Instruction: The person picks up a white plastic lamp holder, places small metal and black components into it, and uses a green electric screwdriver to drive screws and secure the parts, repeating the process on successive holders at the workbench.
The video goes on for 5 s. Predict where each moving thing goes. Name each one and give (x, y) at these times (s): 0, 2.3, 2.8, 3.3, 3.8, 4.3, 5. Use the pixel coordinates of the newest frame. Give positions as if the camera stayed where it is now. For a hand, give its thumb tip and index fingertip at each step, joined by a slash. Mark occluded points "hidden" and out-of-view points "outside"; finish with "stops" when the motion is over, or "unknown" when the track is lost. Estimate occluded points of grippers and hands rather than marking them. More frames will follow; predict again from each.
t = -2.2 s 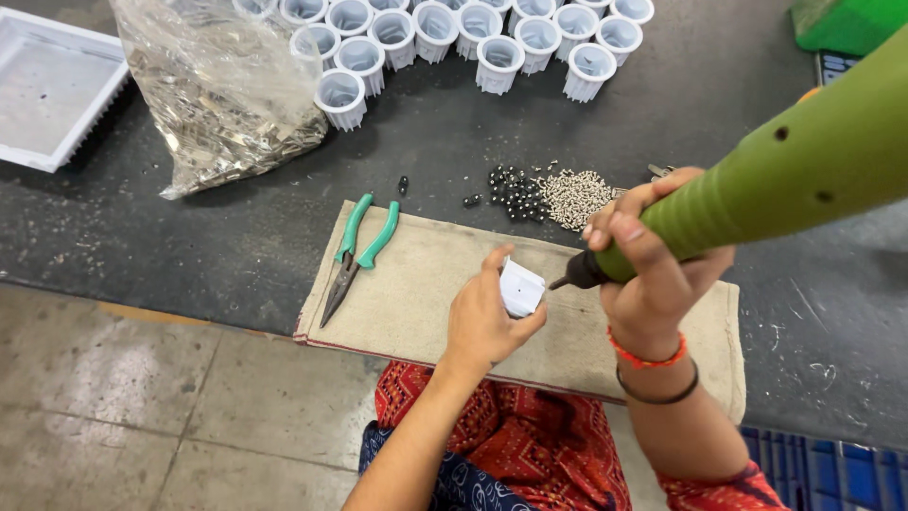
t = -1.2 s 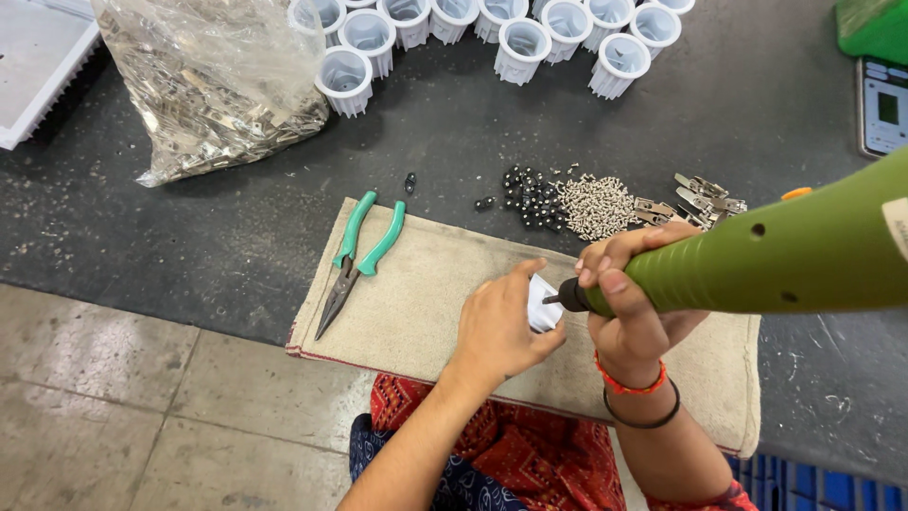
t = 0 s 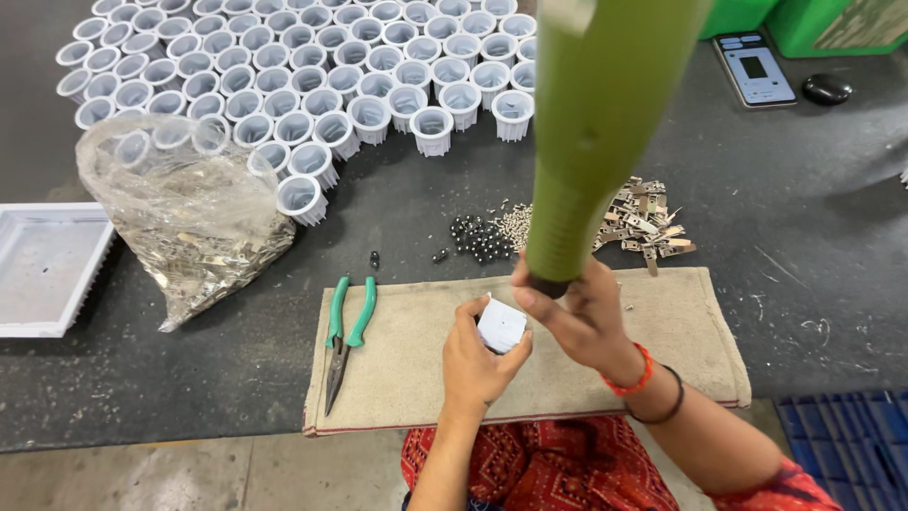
green electric screwdriver: (593, 121) (530, 156) stops
dark support block: hidden (531, 336) (528, 339) (534, 334) (531, 336) (497, 345) (505, 354)
right hand: (522, 294)/(529, 261) (497, 346)/(506, 298) (494, 352)/(503, 303) (501, 348)/(509, 300) (503, 346)/(508, 301) (599, 204)/(599, 195) (587, 311)/(569, 299)

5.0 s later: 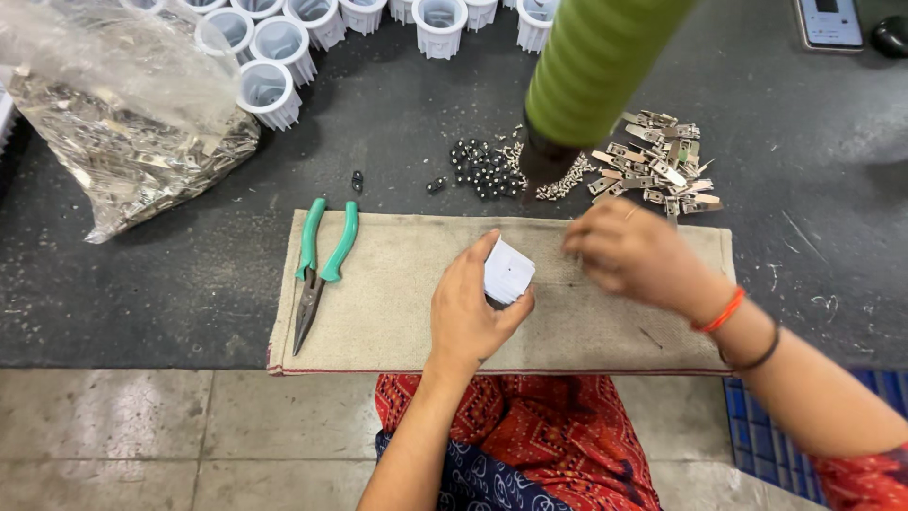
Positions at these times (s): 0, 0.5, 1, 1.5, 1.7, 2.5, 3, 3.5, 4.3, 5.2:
metal spring clip: hidden (562, 269) (532, 260) (512, 262) (510, 263) (506, 266) (512, 271) (517, 271) (517, 272) hidden
left hand: (528, 289)/(492, 231) (524, 289)/(489, 232) (527, 288)/(491, 228) (523, 291)/(496, 229) (522, 291)/(496, 228) (517, 283)/(503, 232) (527, 279)/(508, 231) stops
right hand: (587, 263)/(570, 249) (565, 288)/(581, 272) (539, 279)/(545, 253) (520, 281)/(523, 258) (518, 283)/(522, 261) (520, 278)/(518, 262) (545, 199)/(544, 191) (534, 201)/(536, 192) (557, 209)/(554, 201) (528, 270)/(523, 259)

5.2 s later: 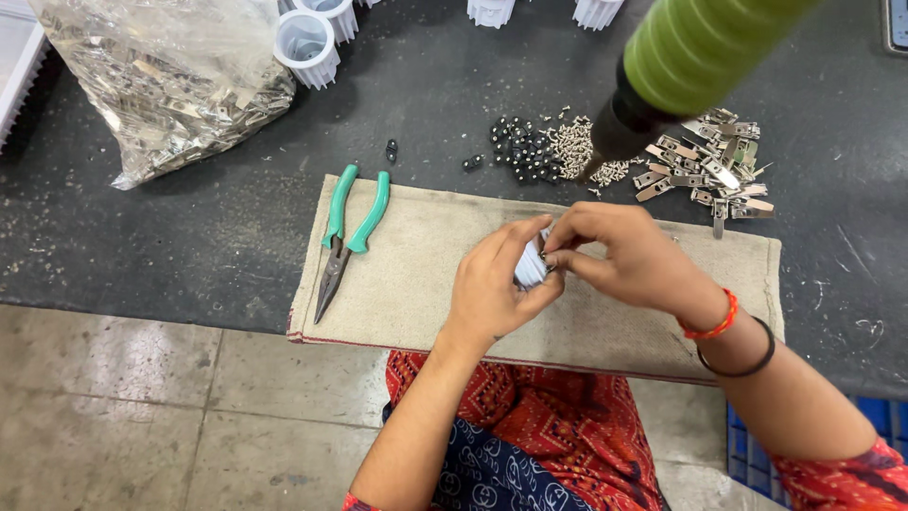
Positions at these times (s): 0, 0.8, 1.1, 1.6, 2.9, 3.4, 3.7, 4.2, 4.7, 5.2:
green electric screwdriver: (692, 54) (692, 54) (774, 112) (770, 197) (756, 243) (753, 158) (858, 56) outside stops
white plastic lamp holder: (532, 261) (550, 252) (551, 254) (550, 253) (558, 259) (555, 255) (547, 244) (535, 244) (538, 259) (522, 253)
metal spring clip: hidden (556, 250) (557, 252) (558, 250) (570, 268) (563, 255) (551, 244) (538, 235) (543, 259) (518, 264)
left hand: (556, 275)/(546, 217) (572, 263)/(552, 210) (572, 260)/(547, 210) (575, 259)/(547, 209) (589, 279)/(562, 228) (581, 265)/(552, 215) (571, 262)/(530, 193) (557, 260)/(528, 198) (564, 280)/(535, 220) (542, 278)/(505, 202)
right hand: (556, 262)/(553, 250) (662, 144)/(667, 126) (741, 113)/(763, 78) (728, 180)/(767, 159) (754, 249)/(783, 217) (689, 179)/(718, 148) (692, 165)/(709, 117) (551, 253)/(565, 232) (580, 244)/(562, 224) (553, 249)/(549, 221)

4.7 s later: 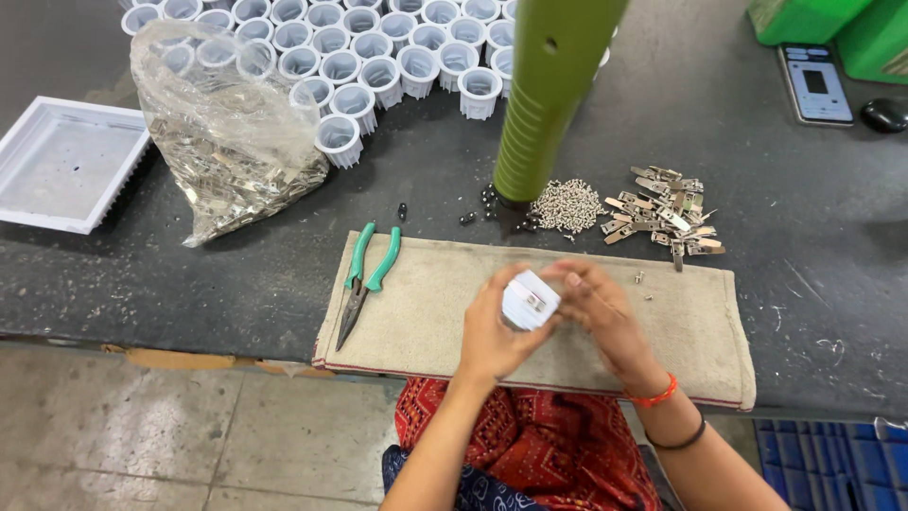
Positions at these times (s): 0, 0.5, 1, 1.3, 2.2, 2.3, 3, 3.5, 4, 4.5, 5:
green electric screwdriver: (550, 88) (550, 88) (638, 76) (707, 62) (763, 98) (766, 115) (690, 205) (674, 217) (665, 199) (671, 225) (670, 146)
white plastic lamp holder: (529, 301) (516, 298) (529, 291) (516, 291) (513, 290) (517, 292) (530, 291) stops
metal spring clip: (533, 301) (513, 308) (535, 290) (522, 284) (522, 285) (526, 287) (536, 287) (538, 289) (538, 288) (541, 292) (531, 284)
left hand: (554, 319)/(523, 266) (536, 321)/(498, 253) (550, 311)/(520, 257) (542, 301)/(507, 252) (540, 303)/(501, 257) (543, 304)/(505, 258) (555, 303)/(520, 255) (555, 304)/(521, 257) (555, 305)/(523, 259) (558, 307)/(528, 263) (550, 307)/(515, 255)
right hand: (566, 287)/(551, 271) (540, 289)/(534, 265) (610, 97)/outside (671, 98)/outside (825, 148)/(719, 98) (816, 165)/(703, 121) (852, 268)/(700, 180) (848, 265)/(695, 187) (832, 247)/(676, 180) (837, 256)/(682, 190) (764, 179)/(640, 155)

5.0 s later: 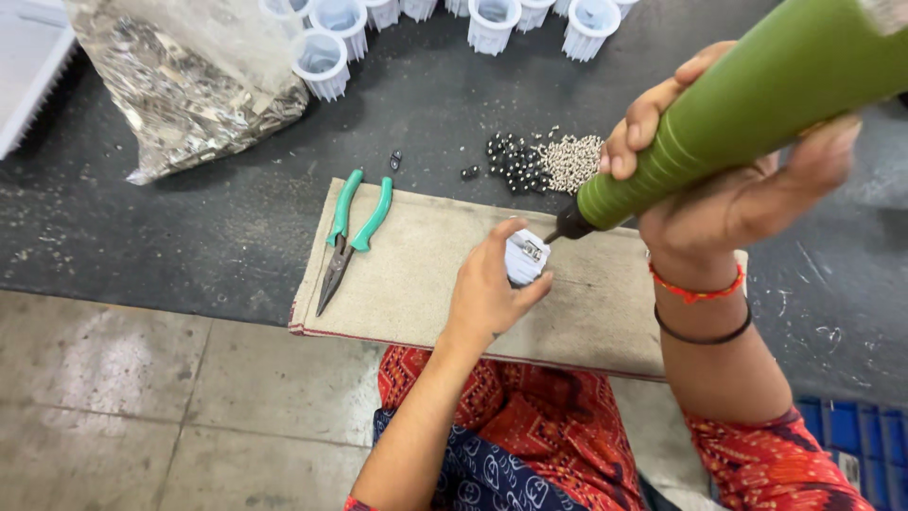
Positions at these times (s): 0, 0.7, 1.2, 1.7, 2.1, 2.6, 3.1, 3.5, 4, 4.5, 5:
green electric screwdriver: (738, 111) (628, 13) (628, 13) (628, 13) (677, 66) (756, 120) (789, 103) (786, 149) (723, 199) (712, 214) (701, 211)
white plastic lamp holder: (525, 257) (515, 258) (522, 267) (516, 276) (526, 272) (525, 264) stops
left hand: (547, 275)/(515, 217) (527, 279)/(496, 216) (531, 289)/(502, 223) (525, 296)/(499, 223) (540, 291)/(509, 232) (548, 283)/(517, 242) (548, 280)/(517, 241) (547, 279)/(516, 240) (555, 279)/(518, 216) stops
right hand: (841, 161)/(685, 118) (528, 266)/(533, 248) (538, 261)/(536, 242) (523, 277)/(521, 240) (742, 96)/(766, 45) (749, 142)/(758, 41) (824, 146)/(817, 49) outside/(782, 111) (900, 270)/(736, 155) (889, 298)/(740, 167) (872, 301)/(717, 166)

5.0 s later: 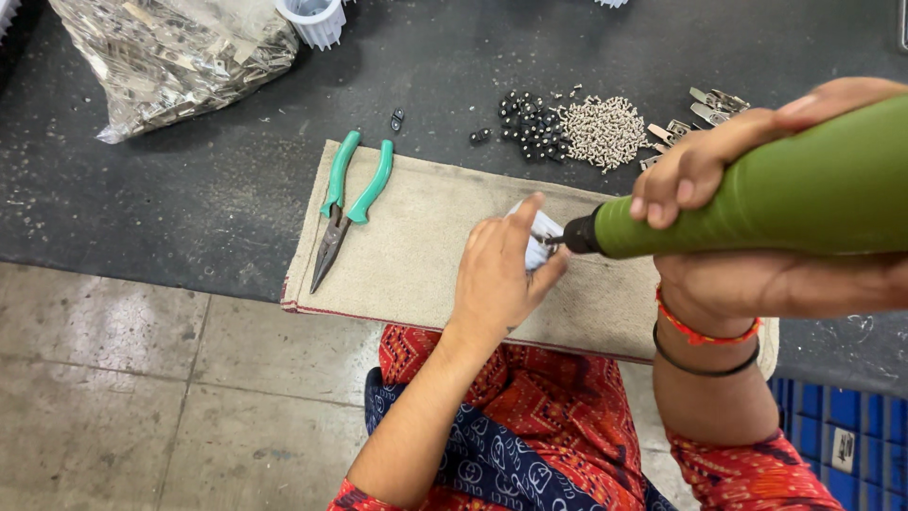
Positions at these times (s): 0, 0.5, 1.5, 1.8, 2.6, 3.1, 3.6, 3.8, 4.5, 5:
green electric screwdriver: (766, 196) (773, 202) outside hidden hidden hidden hidden hidden hidden hidden
white plastic lamp holder: (539, 238) (539, 239) (520, 237) (561, 295) outside outside stops
metal spring clip: (545, 241) (545, 238) (517, 233) (556, 299) outside outside stops
left hand: (565, 255)/(537, 193) (563, 253)/(536, 192) (543, 255)/(506, 201) (559, 320)/(541, 255) (482, 282)/(458, 232) (490, 270)/(476, 245) (555, 353)/(544, 326) (533, 359)/(513, 326) (453, 312)/(431, 274) (510, 381)/(510, 383)
right hand: outside/(769, 137) outside/(771, 143) (589, 201)/(611, 167) (534, 311)/(542, 242) outside (653, 274)/(713, 247) (596, 283)/(612, 264) (597, 286)/(610, 269) (617, 288)/(630, 282) (611, 278)/(621, 269)

